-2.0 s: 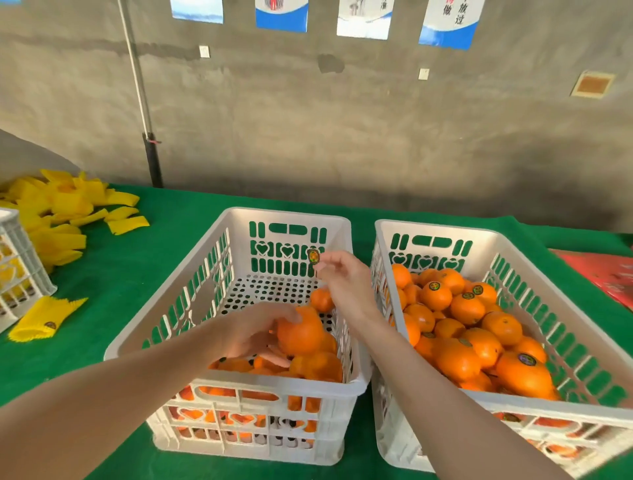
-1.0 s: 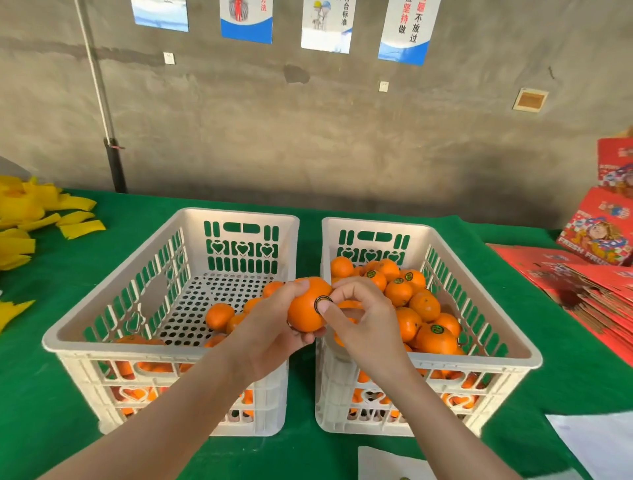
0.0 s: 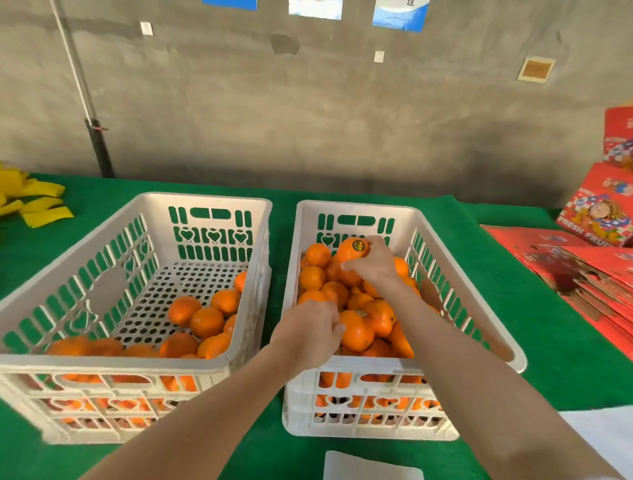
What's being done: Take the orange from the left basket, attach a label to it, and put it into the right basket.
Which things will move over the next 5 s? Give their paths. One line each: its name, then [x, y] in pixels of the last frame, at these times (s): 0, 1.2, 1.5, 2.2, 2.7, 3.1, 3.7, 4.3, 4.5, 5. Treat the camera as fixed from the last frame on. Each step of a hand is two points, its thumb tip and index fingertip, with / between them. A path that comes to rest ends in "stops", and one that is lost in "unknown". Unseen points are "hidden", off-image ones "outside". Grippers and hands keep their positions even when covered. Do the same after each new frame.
orange: [353, 251] [367, 257] stops
round holographic label: hidden hidden outside [371, 474] [369, 471] [367, 469] [363, 466] [315, 421] [249, 351] hidden
left hand: [345, 317]/[336, 325] [349, 408]/[349, 382] [343, 466]/[329, 437] [352, 474]/[358, 455] [350, 471]/[360, 454] [350, 473]/[359, 457] [347, 438]/[353, 458] [308, 413]/[310, 430] [235, 345]/[236, 355] [158, 286]/[166, 276]
right hand: [341, 266]/[363, 238] [357, 474]/[366, 451] [372, 459]/[368, 464] outside/[390, 472] [379, 479]/outside outside [369, 464]/[375, 470] [312, 425]/[323, 438] [257, 352]/[254, 362] [185, 270]/[185, 243]

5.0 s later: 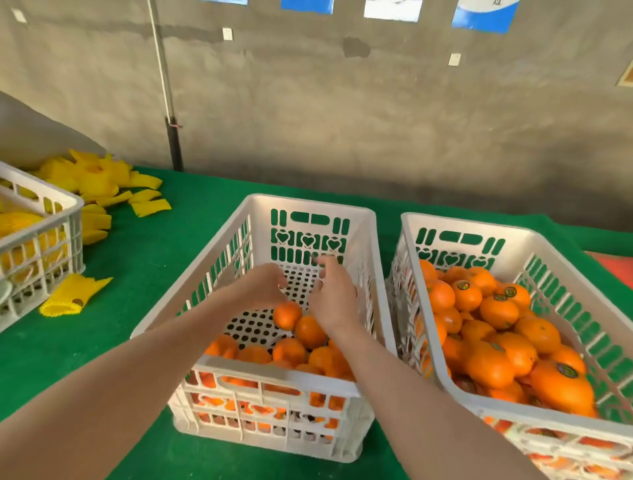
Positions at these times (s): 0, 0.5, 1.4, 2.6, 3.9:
orange: [287, 315] [283, 314] [386, 283] [488, 260] [450, 274]
round holographic label: hidden hidden [405, 292] [497, 254] hidden
left hand: [283, 291]/[286, 281] [287, 321]/[296, 299] [385, 242]/[400, 284] [499, 352]/[482, 352] [533, 425]/[523, 396]
right hand: [316, 279]/[316, 252] [323, 280]/[322, 252] [404, 288]/[409, 302] [477, 267]/[507, 240] outside

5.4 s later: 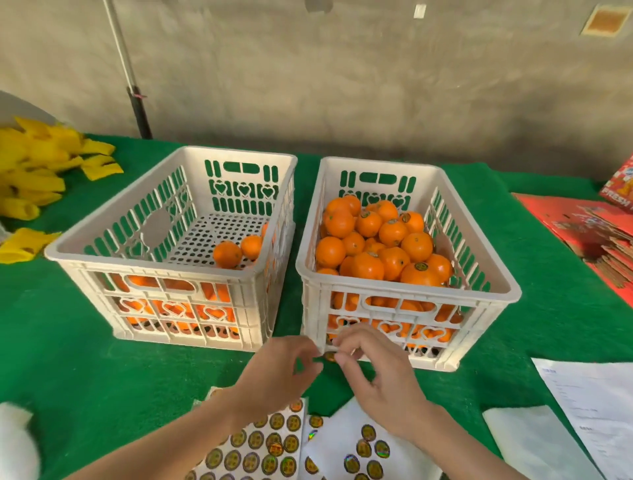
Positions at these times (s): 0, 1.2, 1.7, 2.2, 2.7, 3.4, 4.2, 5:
orange: [228, 254] [216, 249] [199, 195] [261, 224] [305, 246] [409, 196] [419, 215] [419, 215]
white sticker sheet with a few labels: [366, 445] [366, 445] [366, 445] [366, 445] [366, 445] [366, 445] [366, 445] [393, 419]
round holographic label: [330, 356] hidden [206, 191] [263, 221] [307, 248] [410, 189] hidden hidden
left hand: [318, 360]/[322, 357] [223, 238]/[225, 233] [188, 179]/[210, 185] [257, 199]/[276, 205] [304, 227]/[322, 221] [360, 255]/[349, 268] [354, 252]/[341, 266] [367, 377]/[365, 364]
right hand: [339, 346]/[340, 355] [231, 207]/[227, 183] [208, 184]/[202, 188] [266, 214]/[268, 221] [300, 241]/[323, 209] [397, 205]/[419, 183] [354, 317]/[348, 319] [355, 367]/[351, 354]

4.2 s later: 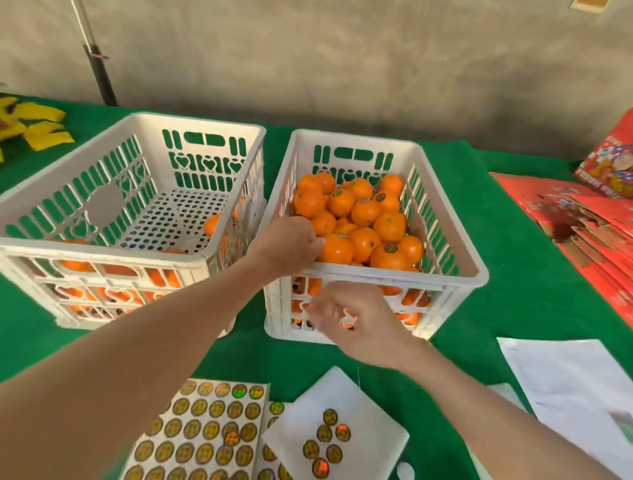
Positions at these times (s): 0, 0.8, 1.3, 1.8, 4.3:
orange: [214, 225] [214, 225] [214, 225] [214, 225] [202, 213]
white sticker sheet with a few labels: [336, 431] [347, 414] [305, 398] [300, 440] hidden
round holographic label: hidden [342, 374] [315, 356] [313, 350] hidden
left hand: [320, 234]/[305, 249] [328, 367]/[326, 354] [305, 359]/[315, 341] [305, 389]/[313, 373] [182, 208]/[189, 191]
right hand: [312, 306]/[307, 309] [317, 357]/[313, 343] [322, 353]/[319, 341] [319, 353]/[323, 355] [197, 157]/[209, 127]

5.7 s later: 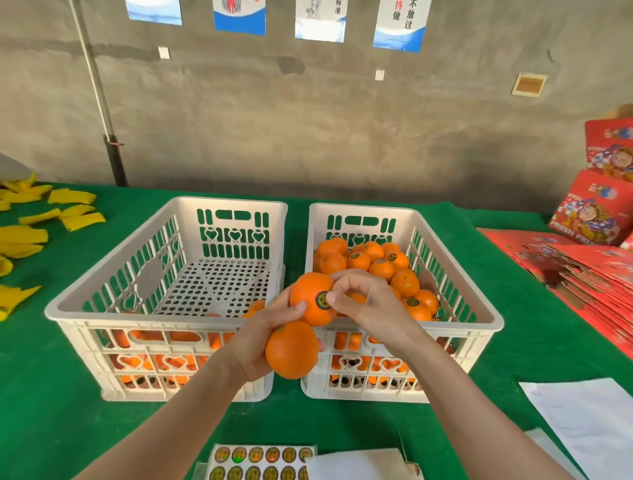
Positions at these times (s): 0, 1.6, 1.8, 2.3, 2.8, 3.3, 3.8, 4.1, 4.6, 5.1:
orange: [315, 298] [354, 233] [346, 240] [349, 244] stops
orange: [292, 349] [257, 260] [259, 259] [271, 258] [326, 394] [330, 419] [327, 422] [329, 406] [343, 374] [342, 375]
white sticker sheet with a few labels: [358, 466] [358, 466] [358, 466] [358, 466] outside [369, 464] outside [350, 463] stops
round holographic label: hidden hidden hidden hidden outside [350, 466] [356, 438] [374, 400] [366, 391] [360, 378]
left hand: [315, 309]/[324, 282] [247, 230]/[252, 241] [249, 230]/[252, 243] [264, 228]/[270, 242] [345, 396]/[344, 379] [342, 412]/[334, 402] [338, 413]/[328, 403] [354, 420]/[340, 386] [350, 356]/[352, 352] [348, 350]/[353, 352]
right hand: [322, 293]/[325, 301] [354, 227]/[368, 217] [349, 230]/[359, 220] [323, 417]/[316, 409] [351, 445]/[358, 450] [363, 416]/[359, 415] [362, 431]/[357, 439] [376, 393]/[380, 402] [366, 381]/[369, 384] [356, 365]/[357, 368]

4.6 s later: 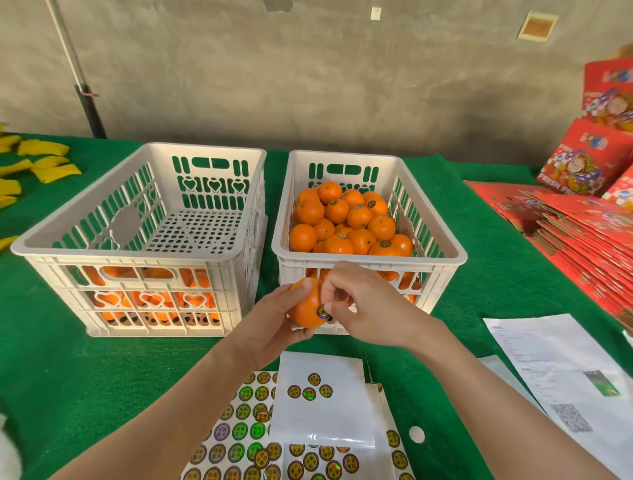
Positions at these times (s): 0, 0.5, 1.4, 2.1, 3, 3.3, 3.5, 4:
orange: [309, 303] [307, 304] [328, 261] [376, 189] [368, 187] stops
orange: hidden hidden hidden [221, 261] [221, 261] [215, 264] [230, 262] [211, 185]
round holographic label: [323, 312] [318, 301] [339, 260] hidden hidden hidden hidden hidden
left hand: [311, 283]/[319, 285] [310, 278]/[319, 284] [297, 192]/[313, 205] [326, 233]/[319, 237] [210, 183]/[220, 173] [229, 267]/[242, 261] [235, 269]/[238, 265] [217, 186]/[211, 179]
right hand: [324, 304]/[326, 305] [315, 290]/[316, 292] [303, 287]/[330, 231] [373, 193]/[388, 178] [261, 223]/[260, 212] [265, 228]/[261, 218] [265, 229]/[261, 219] [266, 244]/[264, 242]

